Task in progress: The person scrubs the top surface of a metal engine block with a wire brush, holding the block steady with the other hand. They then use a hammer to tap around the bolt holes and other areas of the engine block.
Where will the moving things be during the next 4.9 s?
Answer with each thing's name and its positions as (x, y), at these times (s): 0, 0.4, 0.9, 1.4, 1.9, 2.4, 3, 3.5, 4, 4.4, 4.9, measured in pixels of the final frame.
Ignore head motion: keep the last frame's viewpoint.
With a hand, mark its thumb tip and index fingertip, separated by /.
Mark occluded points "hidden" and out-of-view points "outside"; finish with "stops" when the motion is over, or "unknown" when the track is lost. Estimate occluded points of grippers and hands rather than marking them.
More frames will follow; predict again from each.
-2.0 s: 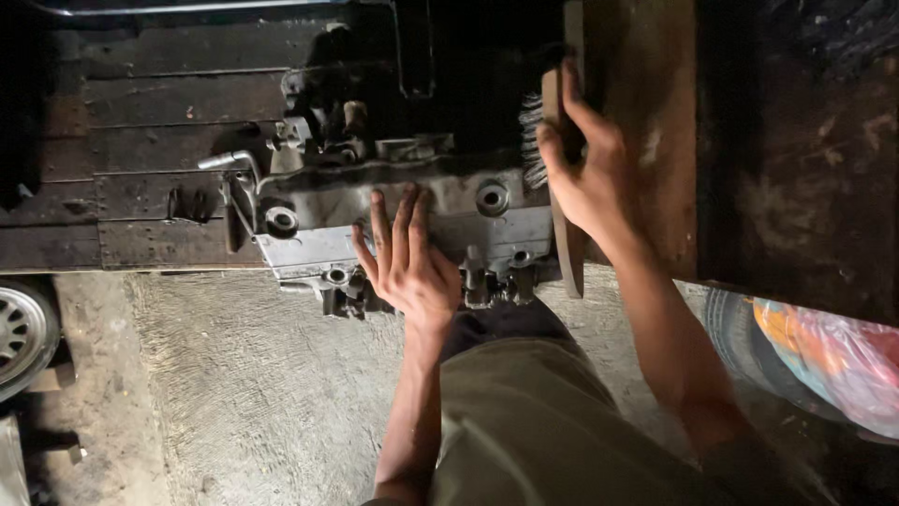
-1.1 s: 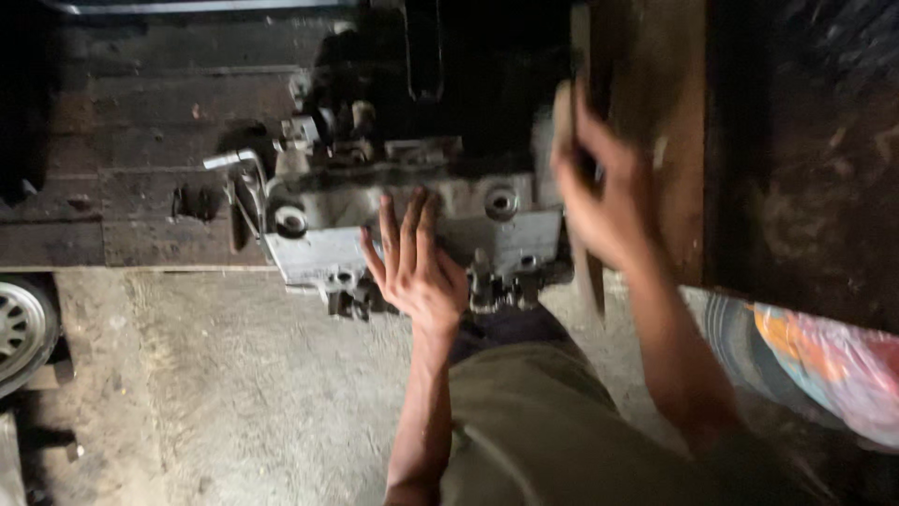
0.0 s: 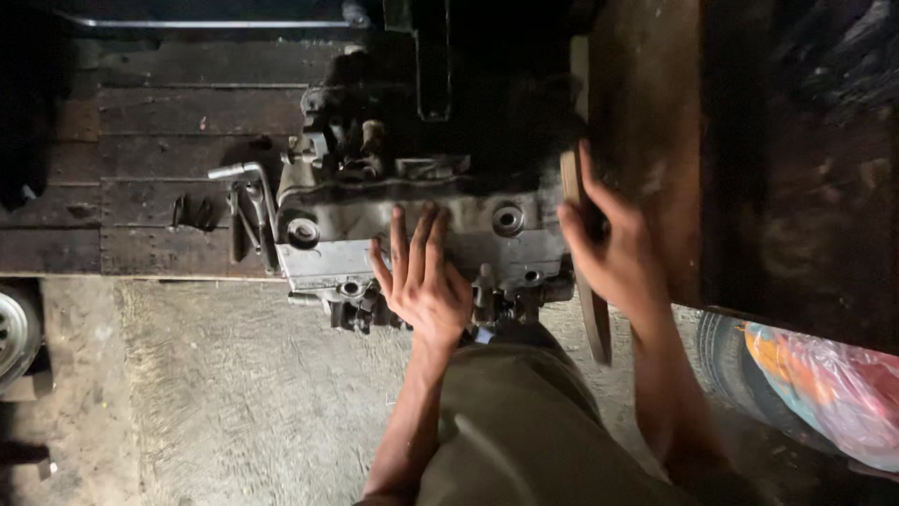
wooden-handled wire brush: (583, 256) (571, 273) (569, 204) (566, 233) (569, 250) (574, 244) (586, 218) (602, 167) (578, 202) (599, 175) (578, 204)
right hand: (561, 212)/(583, 154) (550, 228)/(570, 171) (552, 152)/(578, 93) (540, 181)/(561, 119) (545, 215)/(563, 160) (542, 196)/(561, 137) (567, 176)/(591, 111) (582, 211)/(545, 168) (554, 225)/(514, 203) (567, 214)/(518, 195) (557, 230)/(514, 211)

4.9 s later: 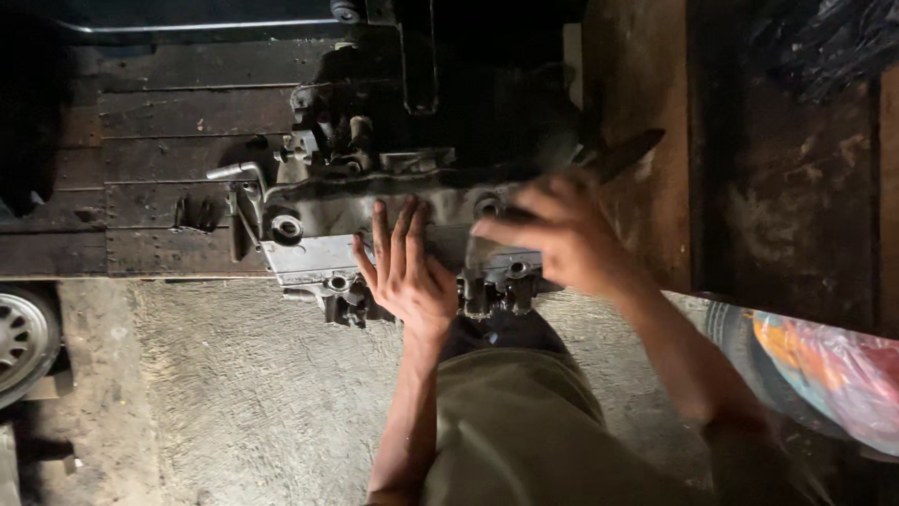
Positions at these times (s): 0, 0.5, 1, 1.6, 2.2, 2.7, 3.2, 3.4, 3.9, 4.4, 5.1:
wooden-handled wire brush: (565, 193) (583, 162) (536, 211) (549, 201) (586, 165) (577, 183) (576, 161) (582, 161) (575, 153) (560, 233) (495, 183)
right hand: (547, 219)/(500, 203) (561, 181)/(525, 147) (541, 233)/(506, 226) (555, 223)/(521, 202) (560, 185)/(526, 165) (554, 188)/(526, 157) (544, 199)/(514, 174) (539, 189)/(512, 166) (544, 153)/(538, 124) (513, 225)/(507, 162) (446, 182)/(427, 129)

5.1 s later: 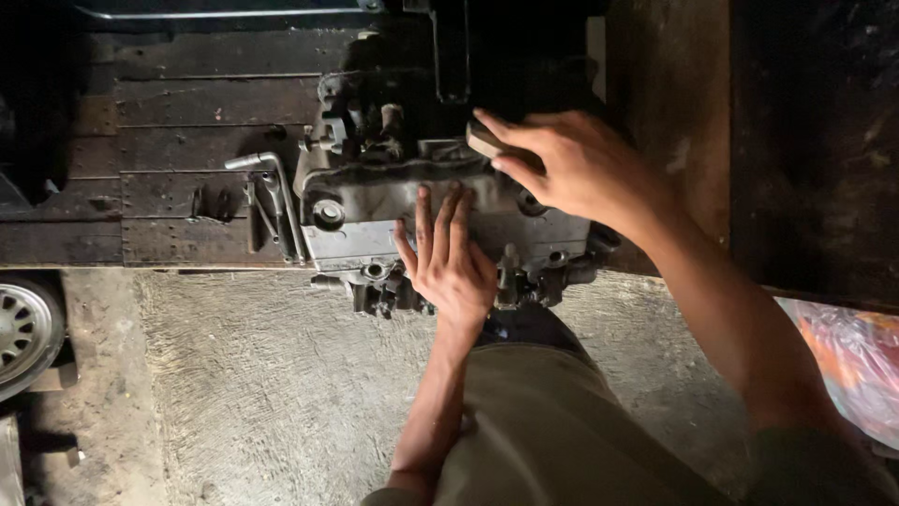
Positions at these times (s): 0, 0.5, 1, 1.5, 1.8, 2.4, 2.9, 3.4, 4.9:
wooden-handled wire brush: (548, 169) (541, 165) (545, 160) (555, 166) (574, 177) (550, 167) (541, 171) (537, 171) (532, 170)
left hand: (461, 235)/(462, 187) (458, 235)/(459, 187) (456, 234)/(457, 185) (454, 231)/(454, 185) (460, 230)/(462, 185) (461, 232)/(463, 187) (459, 236)/(460, 189) (457, 238)/(461, 190) (460, 236)/(443, 193)
right hand: (498, 167)/(482, 112) (495, 164)/(479, 114) (494, 158)/(473, 104) (505, 169)/(487, 117) (524, 170)/(513, 117) (509, 169)/(493, 116) (498, 167)/(482, 117) (490, 167)/(479, 120) (491, 154)/(482, 97)

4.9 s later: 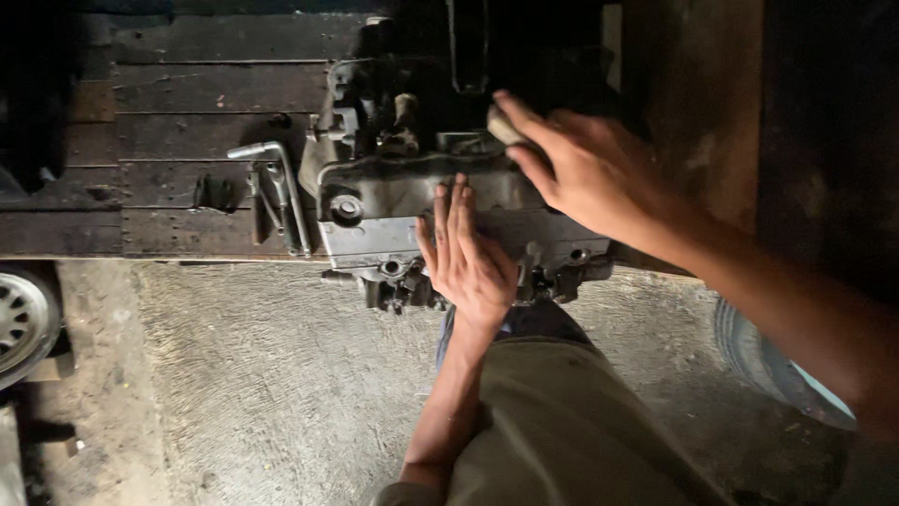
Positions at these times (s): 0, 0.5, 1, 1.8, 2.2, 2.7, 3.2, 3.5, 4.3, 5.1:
wooden-handled wire brush: (555, 166) (602, 232) (550, 271) (521, 269) (527, 270) (543, 236) (550, 199) (531, 264) (561, 284) (544, 276)
left hand: (477, 234)/(460, 190) (473, 245)/(453, 205) (390, 231)/(278, 199) (392, 229)/(308, 177) (391, 227)/(310, 178) (390, 235)/(312, 183) (386, 232)/(309, 182) (382, 231)/(302, 182) (359, 218)/(277, 184) (307, 216)/(297, 193)
right hand: (511, 149)/(503, 89) (588, 164)/(611, 96) (546, 211)/(573, 150) (524, 212)/(551, 169) (527, 212)/(551, 166) (531, 198)/(561, 143) (539, 135)/(562, 92) (521, 200)/(543, 146) (543, 222)/(561, 168) (525, 216)/(538, 166)

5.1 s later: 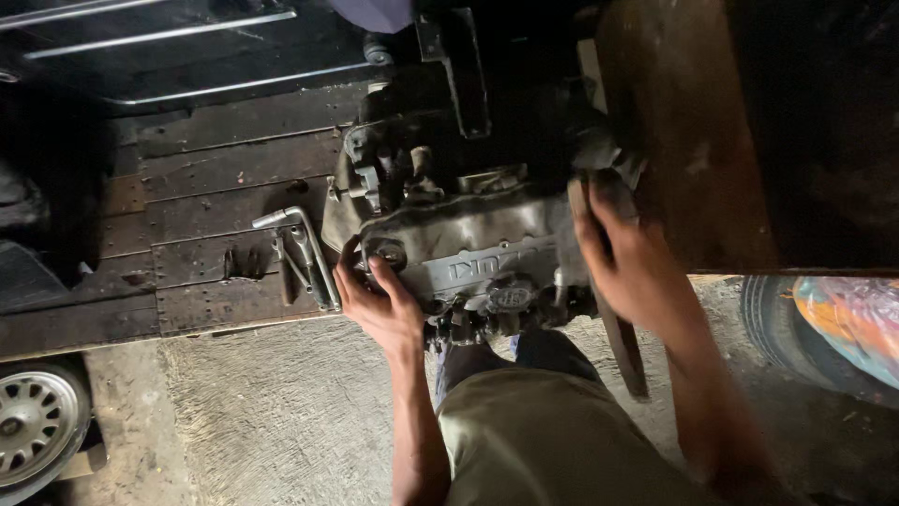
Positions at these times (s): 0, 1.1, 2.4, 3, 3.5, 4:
wooden-handled wire brush: (604, 284) (561, 243) (553, 266) (681, 241) (688, 225) (631, 209)
right hand: (578, 228)/(581, 181) (504, 211)/(485, 153) (526, 250)/(539, 209) (664, 231)/(674, 198) (674, 227)/(704, 190) (629, 234)/(584, 215)

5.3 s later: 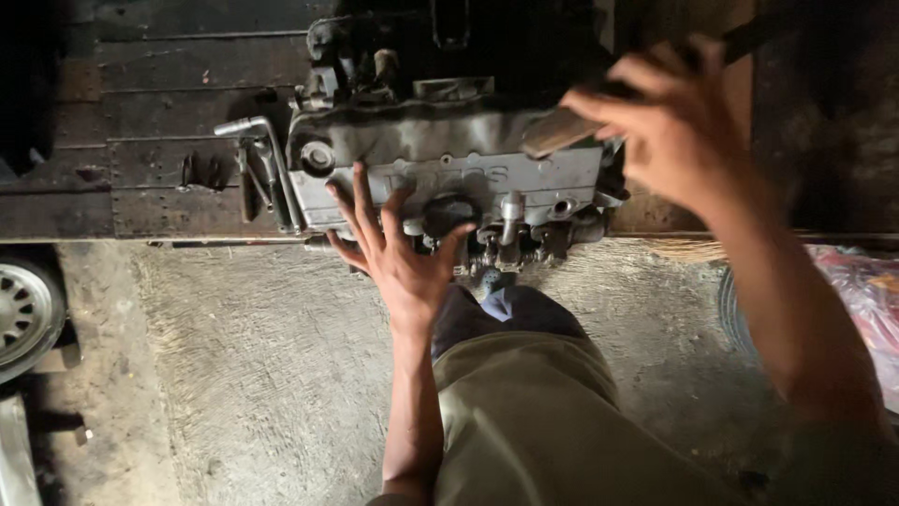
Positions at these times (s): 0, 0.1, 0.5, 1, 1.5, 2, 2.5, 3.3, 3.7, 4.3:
wooden-handled wire brush: (646, 87) (620, 124) (648, 77) (551, 219) (486, 233) (523, 216) (514, 231) (483, 215) stops
small wooden-handled metal scraper tool: (244, 187) (244, 187) (244, 187) (244, 187) (244, 187) (244, 187) (486, 233) (494, 254) (509, 274) (563, 240)
left hand: (476, 226)/(408, 182) (477, 225)/(409, 184) (479, 219)/(409, 187) (467, 247)/(431, 201) (445, 240)/(443, 216) (461, 237)/(462, 226) (492, 247)/(472, 229) (495, 279)/(475, 258) (512, 304)/(499, 285) (475, 267)/(476, 245)
right hand: (606, 127)/(562, 103) (601, 170)/(550, 157) (641, 127)/(600, 82) (547, 231)/(553, 192) (485, 257)/(498, 210) (523, 204)/(534, 183) (514, 223)/(530, 201) (506, 255)/(504, 237) (516, 286)/(515, 252) (546, 258)/(558, 232)

